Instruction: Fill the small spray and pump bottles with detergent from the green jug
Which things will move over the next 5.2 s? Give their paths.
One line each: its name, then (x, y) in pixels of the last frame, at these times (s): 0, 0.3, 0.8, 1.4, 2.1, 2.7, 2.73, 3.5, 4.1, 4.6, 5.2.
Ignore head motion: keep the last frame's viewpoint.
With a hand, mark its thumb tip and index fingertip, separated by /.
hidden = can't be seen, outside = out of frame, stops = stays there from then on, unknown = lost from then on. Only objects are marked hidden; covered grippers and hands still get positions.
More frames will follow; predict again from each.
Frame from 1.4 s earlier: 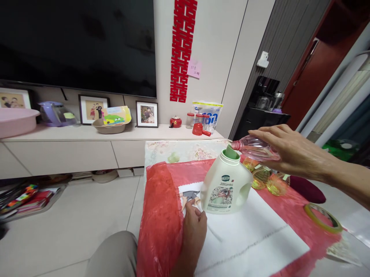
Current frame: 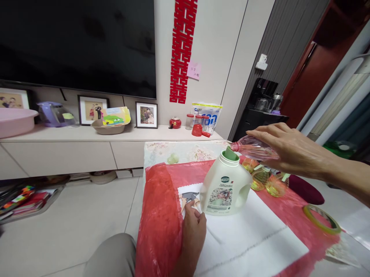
clear pink bottle: (256, 148) (256, 148) (256, 147) (257, 145) (257, 145) (257, 145) (257, 145) (257, 145) (256, 144) (253, 143) (252, 142)
right hand: (259, 156)/(248, 134) (259, 155)/(248, 133) (261, 152)/(247, 133) (263, 151)/(248, 132) (264, 150)/(248, 131) (266, 149)/(249, 131) (265, 149)/(249, 131) (262, 147)/(248, 132) (260, 147)/(246, 132) (264, 144)/(245, 132) (263, 141)/(242, 132)

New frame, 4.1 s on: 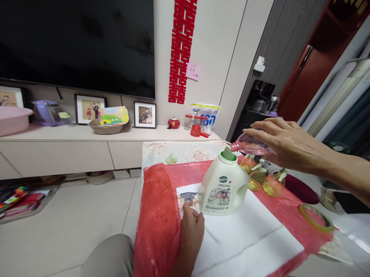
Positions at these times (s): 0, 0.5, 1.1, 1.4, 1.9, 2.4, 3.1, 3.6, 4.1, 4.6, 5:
clear pink bottle: (253, 145) (251, 143) (250, 142) (249, 142) (247, 141) (246, 140) (246, 139) (254, 148) (258, 230) (253, 254) (245, 258)
left hand: (199, 214)/(194, 203) (198, 214)/(194, 203) (198, 215)/(194, 204) (198, 215)/(194, 204) (198, 215)/(194, 204) (198, 214)/(194, 204) (198, 214)/(194, 204) (198, 214)/(194, 203) (190, 207)/(191, 196) (179, 207)/(181, 199) (179, 207)/(182, 204)
right hand: (258, 148)/(244, 133) (261, 145)/(243, 133) (260, 142)/(240, 132) (260, 140)/(239, 131) (259, 137)/(236, 128) (258, 136)/(235, 128) (259, 137)/(235, 128) (258, 153)/(247, 131) (261, 246)/(255, 200) (260, 275)/(253, 222) (256, 274)/(246, 228)

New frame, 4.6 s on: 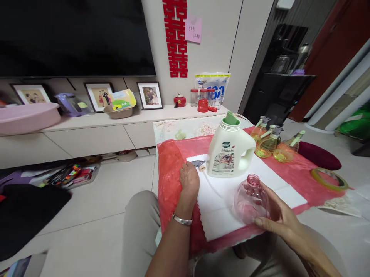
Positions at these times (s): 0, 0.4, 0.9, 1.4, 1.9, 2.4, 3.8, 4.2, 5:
clear pink bottle: (251, 202) (244, 205) (240, 209) (237, 211) (236, 202) (236, 202) (238, 205) (229, 194) (231, 198)
grey and pink spray head: (198, 165) (197, 168) (185, 157) (171, 146) (210, 166) (203, 170) (200, 183) (189, 180) (191, 180)
left hand: (189, 171)/(190, 166) (189, 172)/(191, 170) (181, 169)/(179, 164) (171, 160)/(167, 151) (202, 172)/(197, 171) (207, 177)/(205, 176) (217, 187)/(212, 179) (203, 179)/(200, 176) (206, 182)/(202, 176)
right hand: (255, 214)/(255, 180) (252, 214)/(248, 185) (240, 220)/(239, 186) (235, 224)/(237, 188) (232, 213)/(236, 179) (231, 213)/(237, 180) (251, 186)/(239, 182) (239, 213)/(246, 181) (249, 201)/(248, 178)

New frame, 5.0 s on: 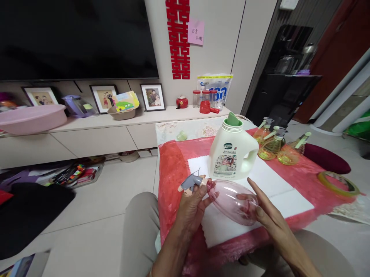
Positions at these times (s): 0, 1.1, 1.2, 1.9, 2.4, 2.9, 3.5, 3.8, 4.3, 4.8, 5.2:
clear pink bottle: (234, 202) (230, 203) (228, 201) (213, 192) (189, 143) (195, 140) stops
grey and pink spray head: (192, 182) (189, 182) (188, 181) (174, 173) (180, 124) (193, 124) stops
clear yellow bottle: (289, 155) (289, 155) (289, 155) (289, 155) (289, 155) (289, 155) (289, 155) (289, 155) (289, 154) (313, 151) (263, 173)
grey and green spray head: (303, 139) (303, 139) (303, 139) (303, 139) (303, 139) (303, 139) (303, 139) (303, 139) (303, 137) (349, 128) (313, 140)
left hand: (207, 184)/(203, 178) (203, 181)/(200, 176) (202, 180)/(199, 176) (194, 176)/(189, 170) (186, 128)/(184, 127) (199, 132)/(193, 124) unknown
right hand: (252, 206)/(251, 181) (253, 203)/(239, 188) (246, 214)/(243, 184) (246, 202)/(228, 192) (290, 163)/(285, 161) (289, 159)/(287, 156) (292, 160)/(293, 160) (296, 155)/(302, 156) (288, 151)/(297, 149) (296, 153)/(312, 143) (267, 191)/(249, 157)

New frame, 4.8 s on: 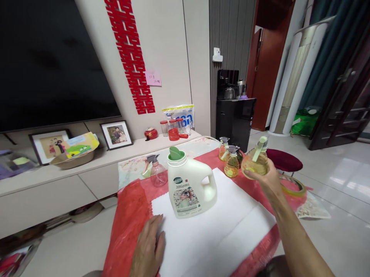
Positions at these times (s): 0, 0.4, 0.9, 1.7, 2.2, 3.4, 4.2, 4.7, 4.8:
clear yellow bottle: (255, 165) (203, 211) (182, 268) (175, 255) (175, 252) (221, 189) (216, 161) (204, 149) (203, 148)
grey and green spray head: (260, 145) (201, 182) (145, 238) (123, 225) (120, 224) (137, 212) (140, 209) stops
left hand: (159, 233)/(161, 219) (161, 220)/(164, 196) (160, 246)/(179, 216) (162, 229)/(164, 202) (160, 224)/(167, 200) (153, 203)/(155, 208) (162, 205)/(161, 209) stops
right hand: (245, 169)/(255, 156) (203, 238)/(196, 190) outside/(164, 247) outside/(162, 226) outside/(163, 220) (221, 207)/(220, 169) (212, 172)/(218, 145) (206, 158)/(206, 134) (205, 157)/(205, 133)

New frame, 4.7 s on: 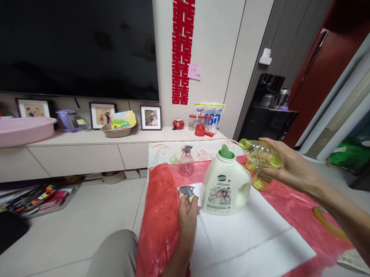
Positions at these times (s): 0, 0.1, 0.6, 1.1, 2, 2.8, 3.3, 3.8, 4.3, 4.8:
clear yellow bottle: (262, 155) (261, 153) (253, 149) (251, 147) (250, 145) (252, 143) stops
right hand: (258, 164)/(259, 140) (258, 162)/(259, 138) (254, 159)/(251, 136) (253, 156)/(248, 133) (255, 154)/(247, 132) (257, 151)/(250, 128) (258, 150)/(250, 128) (258, 150)/(250, 127) (260, 149)/(250, 127) (262, 149)/(250, 127)

